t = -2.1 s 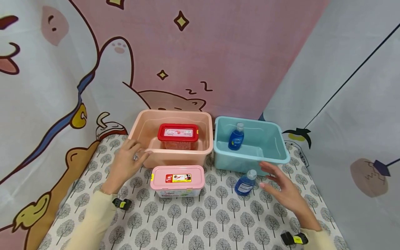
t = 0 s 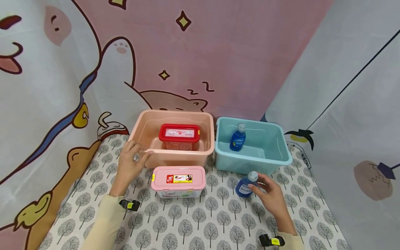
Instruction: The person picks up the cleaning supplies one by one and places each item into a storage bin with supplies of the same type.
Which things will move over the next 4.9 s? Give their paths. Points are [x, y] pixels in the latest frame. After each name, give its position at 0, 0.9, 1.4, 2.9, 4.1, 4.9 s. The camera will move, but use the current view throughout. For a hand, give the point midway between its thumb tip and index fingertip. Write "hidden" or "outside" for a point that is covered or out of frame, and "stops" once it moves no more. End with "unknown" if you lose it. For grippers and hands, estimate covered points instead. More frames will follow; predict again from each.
blue liquid soap bottle: [246, 185] [245, 186] [244, 185] [247, 180] [251, 167] [254, 160]
right hand: [256, 181] [254, 180] [253, 180] [258, 173] [262, 161] [267, 151]

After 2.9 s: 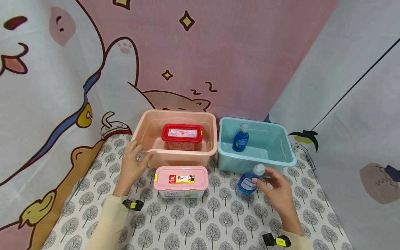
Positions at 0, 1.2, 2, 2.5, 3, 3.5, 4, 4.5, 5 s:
blue liquid soap bottle: [250, 181] [254, 168] [257, 161] [260, 156] [262, 151] [263, 148] [263, 147] [263, 145] [262, 143]
right hand: [261, 174] [265, 162] [271, 152] [275, 147] [276, 141] [276, 137] [276, 135] [275, 133] [274, 132]

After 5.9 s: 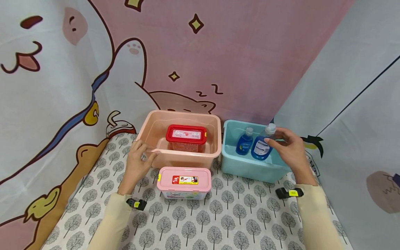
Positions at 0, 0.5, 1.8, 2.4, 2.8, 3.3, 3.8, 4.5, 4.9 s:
blue liquid soap bottle: [263, 145] [261, 144] [257, 145] [250, 150] stops
right hand: [273, 134] [271, 133] [265, 135] [263, 132] [265, 130] [265, 131] [266, 135] [267, 144] [269, 150]

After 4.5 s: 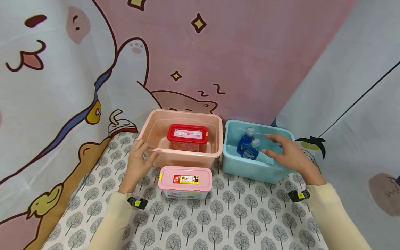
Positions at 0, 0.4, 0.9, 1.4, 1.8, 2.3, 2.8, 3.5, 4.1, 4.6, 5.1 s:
left hand: [161, 151] [162, 151] [162, 150] [162, 150] [162, 151] [162, 151] [163, 151] [163, 153] [160, 159] [163, 164] [172, 171]
right hand: [269, 144] [271, 150] [275, 161] [279, 167] [282, 169] stops

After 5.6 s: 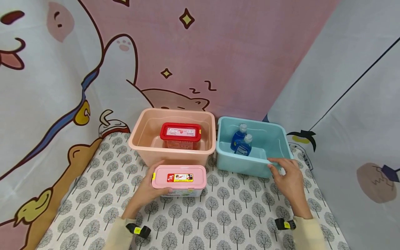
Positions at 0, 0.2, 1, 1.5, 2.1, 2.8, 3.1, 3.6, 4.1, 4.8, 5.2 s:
detergent box with pink lid: [179, 180] [179, 180] [180, 180] [182, 181] [183, 179] [183, 174] [183, 170] [181, 161] [181, 153] [179, 140] [177, 135]
left hand: [171, 176] [172, 177] [172, 178] [174, 179] [175, 177] [174, 172] [173, 167] [170, 161] [170, 152] [167, 139] [166, 132]

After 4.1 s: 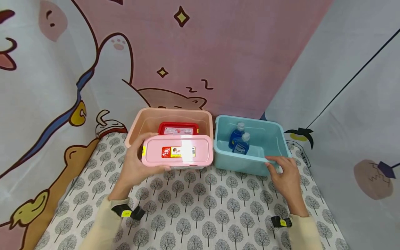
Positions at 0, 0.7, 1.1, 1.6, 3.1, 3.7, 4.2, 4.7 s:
detergent box with pink lid: [177, 153] [175, 140] [174, 135] [175, 129] [181, 130] [179, 145] stops
left hand: [166, 152] [164, 139] [162, 132] [165, 124] [176, 125] [174, 116] [169, 116] [168, 121]

